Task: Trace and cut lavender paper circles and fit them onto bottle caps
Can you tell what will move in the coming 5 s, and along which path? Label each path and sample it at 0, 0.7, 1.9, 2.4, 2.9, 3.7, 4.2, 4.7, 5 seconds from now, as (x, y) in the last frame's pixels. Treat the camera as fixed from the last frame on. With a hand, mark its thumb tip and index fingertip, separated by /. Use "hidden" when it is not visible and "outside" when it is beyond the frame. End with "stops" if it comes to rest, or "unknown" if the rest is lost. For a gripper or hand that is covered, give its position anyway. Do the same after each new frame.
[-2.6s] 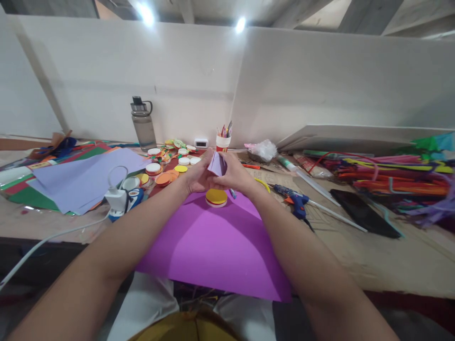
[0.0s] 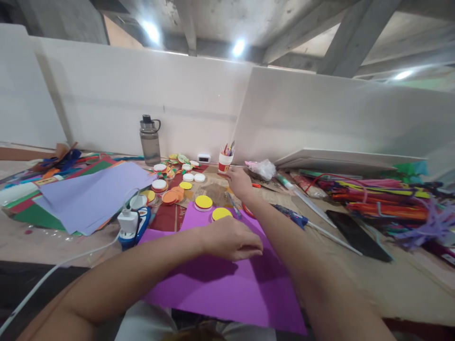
yellow-topped stack of paper circles: (222, 215) (222, 215) (223, 217) (220, 219) (227, 203) (224, 201) (224, 193) (223, 199) (221, 205)
left hand: (260, 256)/(258, 257) (250, 257)/(249, 256) (215, 206)/(209, 194) (214, 208)/(209, 194) (215, 208)/(209, 194) (217, 210)/(209, 194) (208, 205)/(207, 189) stops
right hand: (227, 177)/(222, 176) (216, 178)/(218, 179) (223, 216)/(219, 202) (224, 231)/(214, 212) (225, 210)/(224, 193) (219, 208)/(221, 192) (219, 200)/(223, 189) (219, 206)/(221, 194) (219, 215)/(219, 203)

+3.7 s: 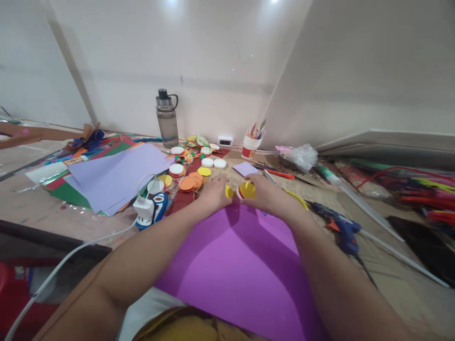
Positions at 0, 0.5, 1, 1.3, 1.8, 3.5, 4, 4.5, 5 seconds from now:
yellow-topped stack of paper circles: (247, 190) (248, 182) (245, 189) (243, 196) (241, 206) (244, 209) stops
orange paper circle: hidden hidden hidden hidden hidden (219, 168) (226, 169) (227, 170) (232, 171)
left hand: (238, 200)/(229, 181) (228, 194)/(226, 176) (230, 194)/(225, 175) (231, 193)/(225, 176) (235, 196)/(227, 177) unknown
right hand: (241, 199)/(244, 180) (241, 190)/(246, 177) (240, 197)/(243, 182) (240, 206)/(240, 193) (242, 218)/(235, 198) (214, 177)/(217, 157) (230, 168)/(232, 160) (238, 161)/(232, 169) (228, 170)/(240, 170)

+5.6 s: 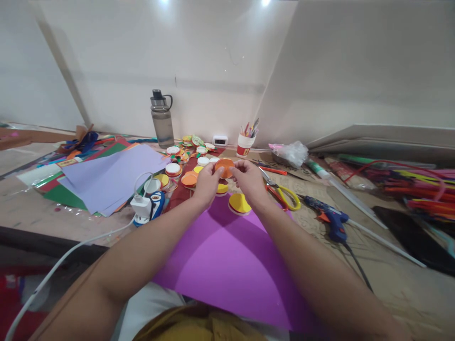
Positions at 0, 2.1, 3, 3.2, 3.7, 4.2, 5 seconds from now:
yellow-topped stack of paper circles: (240, 204) (233, 185) (230, 174) (232, 170) (231, 169) (228, 174) (226, 175)
yellow-topped stack of paper circles: (222, 189) (222, 189) (222, 179) (224, 175) (222, 179) hidden hidden
orange paper circle: (224, 169) (194, 158) (195, 172) stops
left hand: (225, 167)/(225, 166) (196, 162)/(191, 152) (210, 156)/(211, 162) (221, 155)/(230, 171) (220, 162)/(232, 165) (218, 161)/(233, 164) (216, 160)/(228, 166)
right hand: (230, 167)/(231, 168) (227, 194)/(228, 178) (218, 178)/(225, 160) (222, 176)/(229, 156) (228, 167)/(229, 155) (219, 181)/(223, 158) (220, 177)/(222, 159)

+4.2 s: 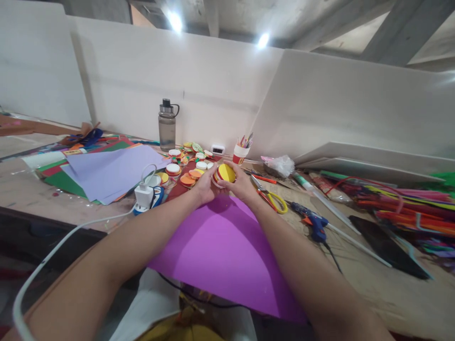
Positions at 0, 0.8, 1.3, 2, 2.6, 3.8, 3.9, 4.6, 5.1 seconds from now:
right hand: (218, 180)/(222, 161) (219, 176)/(221, 162) (235, 165)/(226, 156) (218, 177)/(223, 160) (223, 171)/(220, 162) (218, 183)/(222, 166) (219, 181)/(224, 165) (227, 174)/(230, 161) (226, 175)/(229, 159)

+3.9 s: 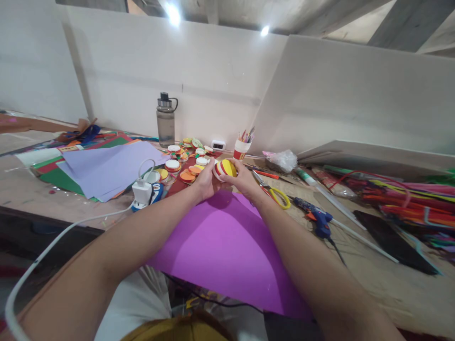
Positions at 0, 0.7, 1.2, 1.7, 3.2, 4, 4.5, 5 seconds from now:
yellow-topped stack of paper circles: (227, 169) (232, 163) (232, 164) (237, 161) (230, 163) (224, 171) (223, 172) (242, 160)
left hand: (214, 156)/(232, 162) (217, 160)/(228, 162) (224, 160)/(229, 162) (218, 162)/(226, 162) (219, 165)/(220, 162) (218, 157)/(230, 163) (218, 157)/(229, 164) (229, 171)/(225, 178)
right hand: (219, 176)/(223, 161) (227, 169)/(230, 156) (226, 171)/(229, 153) (237, 158)/(236, 158) (223, 169)/(227, 156) (215, 181)/(220, 160) unknown

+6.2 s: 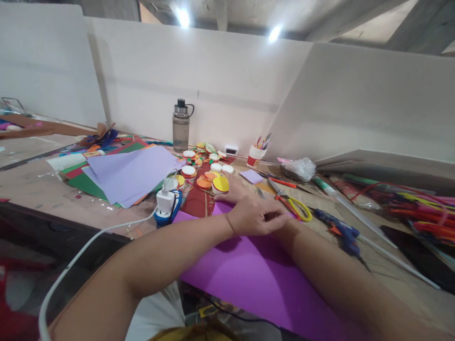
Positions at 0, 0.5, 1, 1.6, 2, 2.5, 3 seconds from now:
left hand: (290, 218)/(285, 224) (294, 259)/(279, 254) (288, 264)/(279, 259) (285, 260)/(278, 256) (285, 259)/(277, 255) (283, 256)/(275, 252) (289, 261)/(281, 257)
right hand: (214, 198)/(219, 177) (228, 186)/(230, 173) (229, 189)/(230, 180) (230, 186)/(229, 181) (228, 187)/(226, 181) (232, 185)/(229, 180) (233, 187)/(231, 183)

